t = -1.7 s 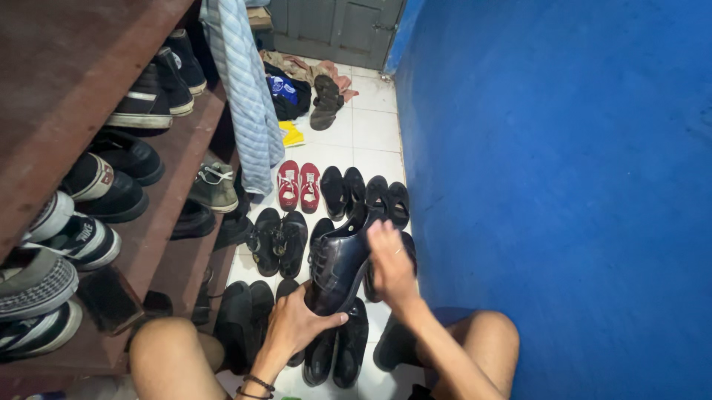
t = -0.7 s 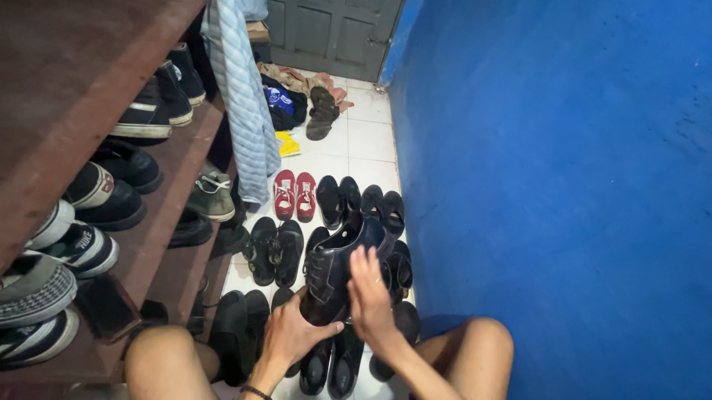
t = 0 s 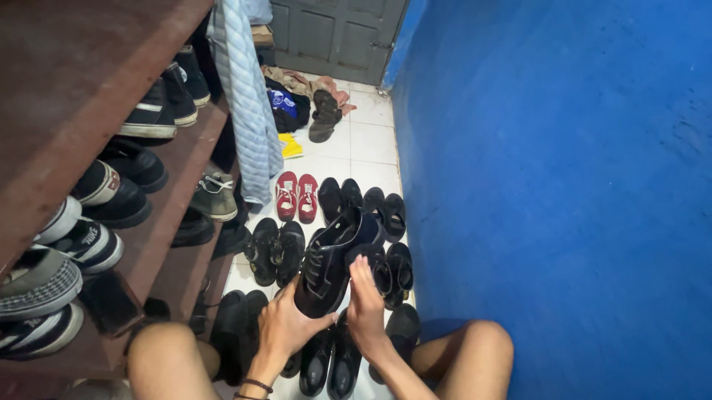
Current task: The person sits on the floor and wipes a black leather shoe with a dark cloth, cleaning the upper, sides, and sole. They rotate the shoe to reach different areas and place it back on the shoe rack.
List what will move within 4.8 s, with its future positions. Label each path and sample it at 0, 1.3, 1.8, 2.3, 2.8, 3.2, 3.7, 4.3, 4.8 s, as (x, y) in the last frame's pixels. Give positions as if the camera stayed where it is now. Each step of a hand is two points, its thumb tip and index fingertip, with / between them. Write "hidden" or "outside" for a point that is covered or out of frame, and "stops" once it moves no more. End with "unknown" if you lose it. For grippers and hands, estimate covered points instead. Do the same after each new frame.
black leather lace-up shoe: (334, 262) (235, 158) (127, 90) outside outside hidden hidden (96, 216) (96, 216)
dark wiping cloth: (369, 263) (348, 182) (260, 158) (97, 156) (12, 155) outside outside (90, 156) (240, 145)
left hand: (334, 319)/(297, 269) (189, 215)/(140, 133) (148, 249)/(83, 210) (85, 226)/(5, 192) (45, 214)/outside (11, 217)/outside outside (78, 234)/outside (128, 191)/(85, 179)
right hand: (355, 281)/(355, 258) (310, 193)/(324, 157) (212, 156)/(245, 123) (29, 154)/(88, 105) outside outside outside (47, 160)/(46, 138) (234, 128)/(229, 132)

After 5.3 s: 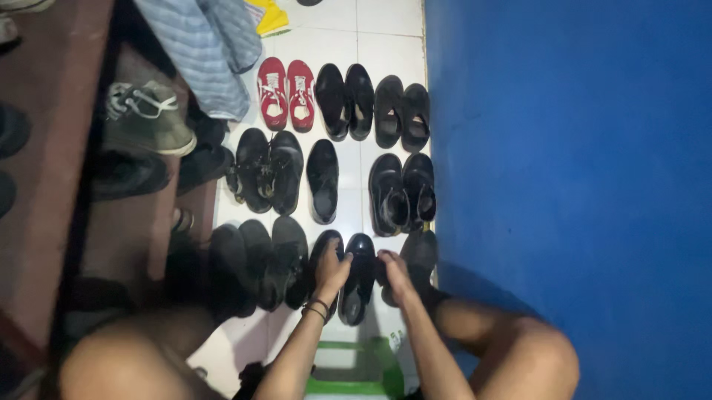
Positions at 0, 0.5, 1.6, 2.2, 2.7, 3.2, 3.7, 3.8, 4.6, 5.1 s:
black leather lace-up shoe: (323, 180) (323, 180) (443, 326) (515, 392) (520, 393) (529, 393) (531, 391) (531, 391) (541, 399) outside
dark wiping cloth: (382, 270) (398, 298) (523, 352) outside outside outside outside outside outside outside
left hand: (351, 253)/(337, 237) (356, 262)/(348, 244) (394, 302)/(378, 319) (437, 345)/(418, 363) (454, 354)/(425, 371) (462, 356)/(432, 374) (466, 359)/(437, 376) (468, 361)/(440, 376) (475, 368)/(444, 383) (474, 366)/(442, 383)
right hand: (379, 252)/(376, 249) (388, 306)/(397, 287) (541, 356)/(539, 341) outside outside/(560, 389) outside/(528, 393) outside/(537, 395) outside/(551, 394) outside outside

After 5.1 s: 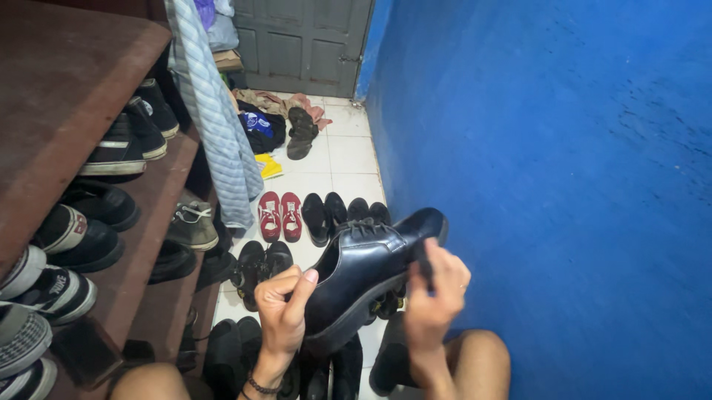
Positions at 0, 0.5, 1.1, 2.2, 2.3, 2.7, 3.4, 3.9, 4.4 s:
black leather lace-up shoe: (365, 270) (366, 274) (361, 264) (359, 250) (360, 251) (359, 252) (365, 249) (358, 256) (361, 261)
dark wiping cloth: (423, 267) (419, 277) (379, 292) (363, 280) (379, 271) (380, 276) (373, 287) (377, 287) (392, 285)
left hand: (312, 273)/(293, 303) (308, 270)/(294, 301) (321, 278)/(302, 307) (321, 317)/(327, 315) (319, 316)/(326, 315) (307, 312)/(317, 311) (319, 308)/(321, 314) (307, 290)/(310, 304) (327, 290)/(313, 311)
right hand: (417, 270)/(435, 248) (413, 280)/(422, 254) (373, 306)/(384, 273) (361, 305)/(362, 268) (371, 289)/(380, 254) (369, 294)/(392, 260) (360, 306)/(397, 264) (380, 299)/(380, 273) (435, 281)/(404, 269)

